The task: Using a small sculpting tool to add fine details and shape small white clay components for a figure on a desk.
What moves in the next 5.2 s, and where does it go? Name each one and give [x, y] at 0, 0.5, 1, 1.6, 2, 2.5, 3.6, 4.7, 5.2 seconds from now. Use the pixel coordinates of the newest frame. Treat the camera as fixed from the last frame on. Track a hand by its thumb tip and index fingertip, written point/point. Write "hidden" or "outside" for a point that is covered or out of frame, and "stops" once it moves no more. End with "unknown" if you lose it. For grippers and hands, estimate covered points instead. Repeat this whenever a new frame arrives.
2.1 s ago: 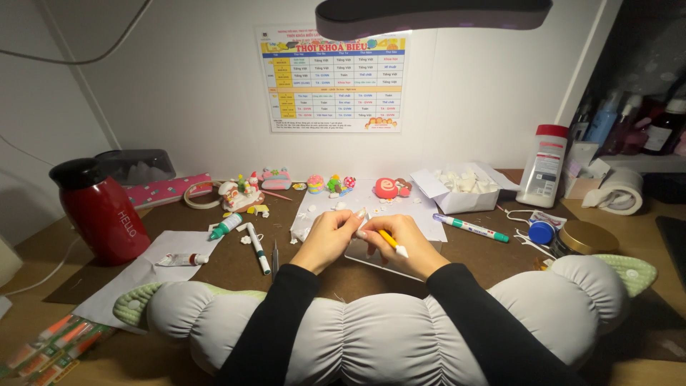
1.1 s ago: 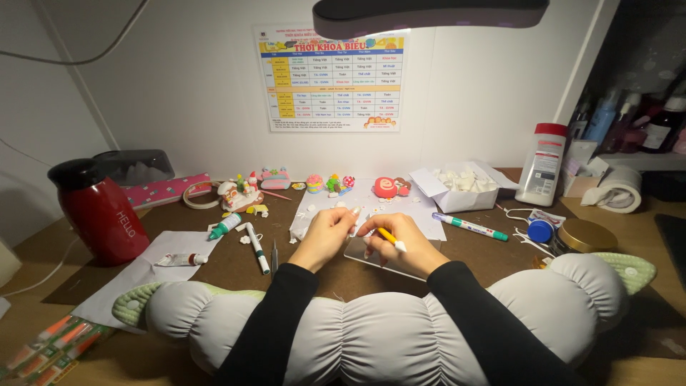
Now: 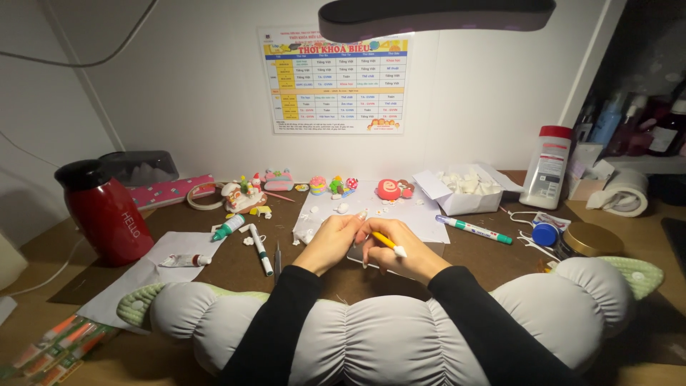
yellow sculpting tool with white tips: [384, 239] [387, 239] [386, 236] [385, 238] [388, 232] [391, 229] [395, 225] [388, 232] [390, 230]
left hand: [361, 219]/[361, 244] [368, 217]/[362, 237] [368, 216]/[360, 236] [362, 214]/[359, 237] [363, 211]/[359, 235] [368, 210]/[364, 236] [364, 207]/[359, 232] [373, 211]/[371, 240] [369, 213]/[369, 239]
right hand: [373, 253]/[359, 248] [375, 254]/[364, 250] [376, 252]/[364, 248] [374, 252]/[359, 249] [374, 250]/[365, 247] [372, 246]/[365, 238] [381, 246]/[367, 235] [380, 253]/[359, 242] [380, 254]/[361, 243]

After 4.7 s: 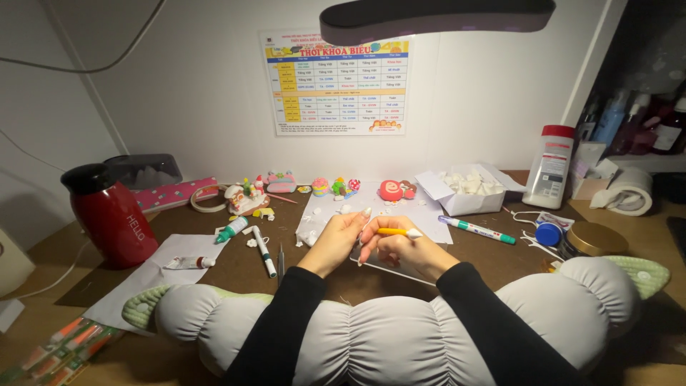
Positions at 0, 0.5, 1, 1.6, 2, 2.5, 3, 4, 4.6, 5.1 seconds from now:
yellow sculpting tool with white tips: [390, 232] [392, 230] [391, 229] [419, 205] [419, 209] [418, 210] stops
small white clay piece: [367, 213] [369, 214] [369, 215] [356, 203] [358, 205] [363, 211] [363, 213] [363, 223] [358, 210] [359, 211]
left hand: [375, 211]/[373, 240] [371, 214]/[371, 239] [365, 215]/[364, 240] [358, 198]/[357, 226] [360, 206]/[367, 218] [366, 214]/[371, 217] [364, 217]/[374, 217] [366, 226]/[376, 226] [358, 212]/[367, 208] [361, 215]/[369, 208]
right hand: [382, 252]/[361, 242] [382, 253]/[363, 243] [383, 252]/[364, 241] [406, 189]/[389, 188] [407, 189]/[393, 201] [400, 192]/[391, 202] [393, 199]/[390, 208] [388, 214]/[389, 220] [399, 198]/[393, 205] [393, 202]/[389, 208]

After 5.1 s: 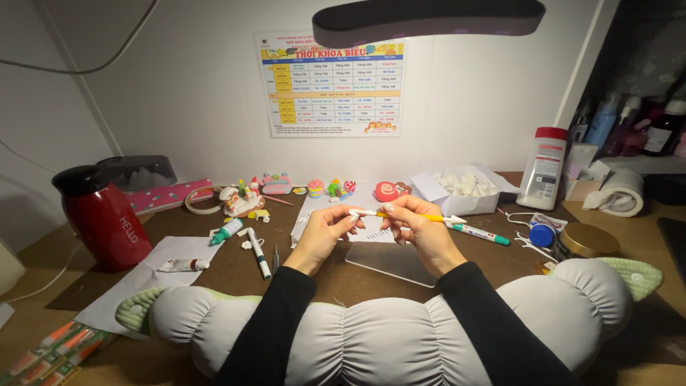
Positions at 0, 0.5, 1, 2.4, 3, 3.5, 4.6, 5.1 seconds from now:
yellow sculpting tool with white tips: [411, 217] [413, 215] [413, 215] [424, 210] [427, 210] [427, 210] [422, 212] [421, 212]
small white clay piece: [354, 213] [352, 209] [353, 210] [356, 216] [354, 214] [352, 212] [347, 208] [341, 203]
left hand: [356, 217]/[364, 210] [350, 207]/[360, 212] [351, 207]/[361, 214] [357, 215]/[359, 209] [355, 214]/[360, 209] [355, 209]/[348, 224] [349, 206]/[356, 217] [343, 201]/[342, 220]
right hand: [387, 204]/[384, 210] [391, 202]/[387, 208] [390, 202]/[387, 209] [404, 198]/[396, 201] [407, 197]/[399, 200] [407, 197]/[401, 200] [403, 199]/[395, 203] [401, 202]/[393, 205]

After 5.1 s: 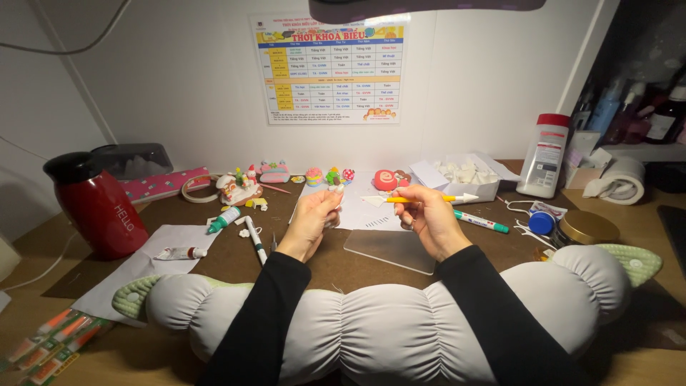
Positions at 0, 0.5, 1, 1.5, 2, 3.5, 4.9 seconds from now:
small white clay piece: [340, 190] [351, 205] stops
left hand: [341, 188]/[340, 207] [347, 192]/[353, 209] [344, 189]/[356, 209] [353, 199]/[356, 212] [358, 214]/[359, 207] [347, 201]/[358, 211] [353, 204]/[358, 210]
right hand: [400, 189]/[392, 192] [398, 189]/[391, 194] [390, 196]/[387, 199] [387, 199]/[384, 203] [391, 196]/[388, 199] stops

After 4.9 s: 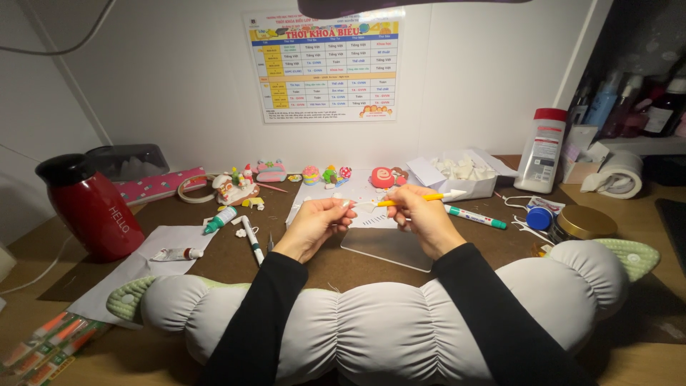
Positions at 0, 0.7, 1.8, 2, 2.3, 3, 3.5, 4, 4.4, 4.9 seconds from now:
small white clay piece: [348, 204] [347, 201] [338, 189] [342, 192] [348, 205] [341, 195] [347, 202] [341, 196] [345, 203] [340, 193]
left hand: [349, 203]/[355, 208] [348, 200]/[353, 208] [339, 188]/[340, 211] [343, 191]/[344, 210] [351, 203]/[353, 210] [342, 194]/[350, 207] [349, 201]/[354, 205] [343, 195]/[348, 209] [345, 201]/[355, 207] [342, 192]/[345, 213]

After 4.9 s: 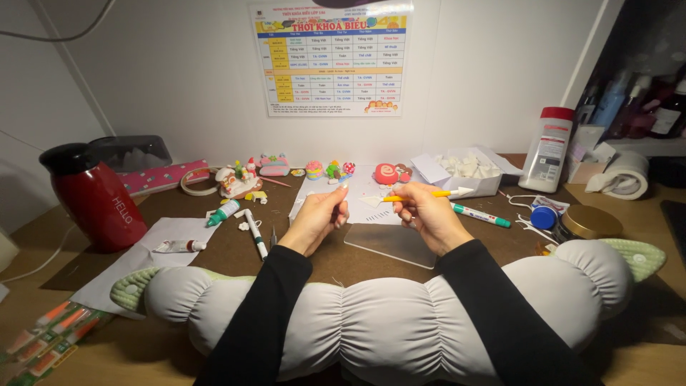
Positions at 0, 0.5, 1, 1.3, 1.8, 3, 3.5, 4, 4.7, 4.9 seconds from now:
yellow sculpting tool with white tips: [417, 196] [418, 197] [417, 196] [417, 196] [417, 196] [414, 199] [411, 200] [409, 199] [403, 198] [402, 198]
small white clay piece: [344, 188] [348, 193] [352, 199] [356, 197] [350, 189] [351, 198] [361, 206] stops
left hand: [347, 187]/[348, 208] [352, 194]/[357, 205] [354, 199]/[360, 203] [357, 197]/[356, 205] [351, 185]/[348, 208] [351, 197]/[358, 205] [358, 203]/[363, 208] [359, 202]/[363, 210] [359, 200]/[360, 203] [356, 200]/[356, 203]
right hand: [395, 190]/[395, 193] [397, 190]/[395, 193] [396, 190]/[394, 193] [396, 190]/[395, 193] [396, 190]/[395, 193] [392, 194]/[391, 197] [388, 199]/[387, 203] [386, 193]/[387, 197] [382, 192]/[385, 200] [375, 195]/[380, 205]

